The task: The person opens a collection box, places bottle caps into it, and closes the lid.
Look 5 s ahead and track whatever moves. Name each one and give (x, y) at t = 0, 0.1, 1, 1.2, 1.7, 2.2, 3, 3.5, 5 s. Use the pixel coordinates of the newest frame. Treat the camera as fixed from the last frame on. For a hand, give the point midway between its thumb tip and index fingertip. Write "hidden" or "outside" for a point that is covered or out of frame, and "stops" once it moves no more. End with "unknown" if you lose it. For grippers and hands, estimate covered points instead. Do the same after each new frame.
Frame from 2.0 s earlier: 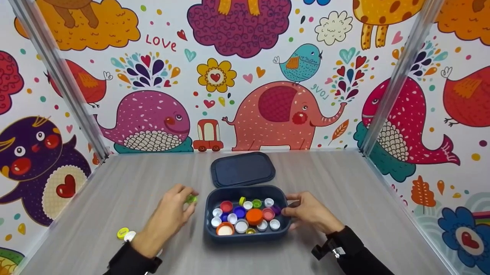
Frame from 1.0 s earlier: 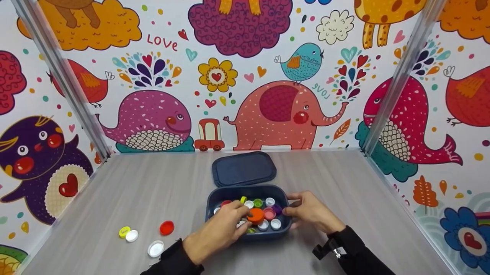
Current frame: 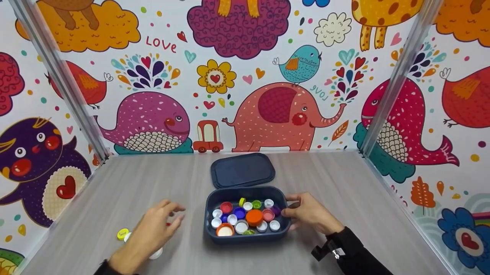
yellow bottle cap: (122, 234) (122, 234) (128, 235) (130, 236) (133, 233) (145, 220) (219, 211) stops

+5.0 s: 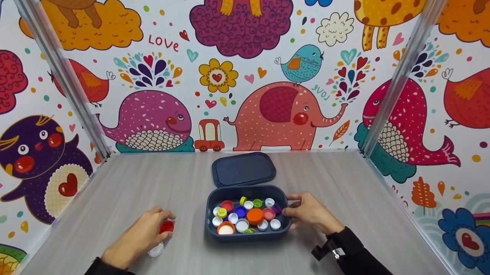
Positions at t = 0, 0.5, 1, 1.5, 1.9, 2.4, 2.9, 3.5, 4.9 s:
red bottle cap: (166, 227) (167, 227) (181, 215) (224, 207) (242, 221) stops
small white bottle cap: (144, 231) (144, 231) (144, 231) (144, 231) (144, 231) (144, 231) (144, 231) (146, 229) (169, 214)
left hand: (174, 231) (174, 232) (189, 220) (228, 214) (247, 224) (243, 222) (207, 213) (158, 227) (175, 218)

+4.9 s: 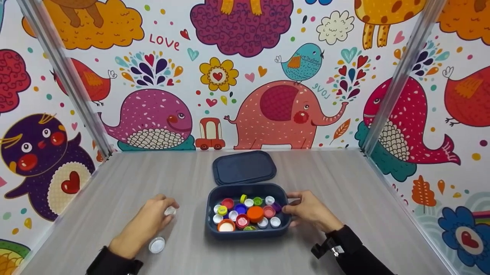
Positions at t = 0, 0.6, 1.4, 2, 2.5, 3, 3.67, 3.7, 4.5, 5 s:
small white bottle cap: (170, 211) (223, 192) (235, 200) stops
large white bottle cap: (156, 245) hidden hidden hidden hidden (155, 244) (156, 243) (156, 241) (216, 198) (225, 197)
left hand: (176, 215) (226, 199) (235, 199) (213, 203) (179, 231) (163, 250) (162, 248) (163, 247) (220, 203) (229, 201)

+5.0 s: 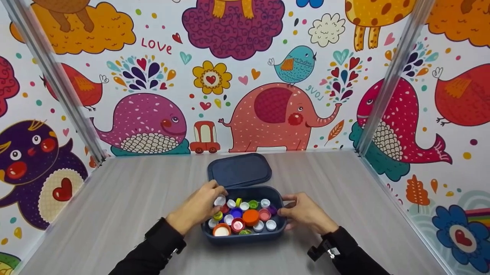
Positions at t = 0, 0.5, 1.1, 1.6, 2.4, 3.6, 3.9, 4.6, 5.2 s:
blue box lid: (240, 170) (240, 170) (240, 170) (239, 171) (234, 175) (241, 162) (251, 180) (246, 197) (242, 205)
left hand: (224, 205) (223, 197) (206, 186) (208, 189) (201, 182) (207, 185) (210, 200) (202, 193) (205, 204)
right hand: (278, 210) (278, 210) (277, 210) (277, 210) (277, 210) (287, 178) (290, 173) (285, 189) (279, 200)

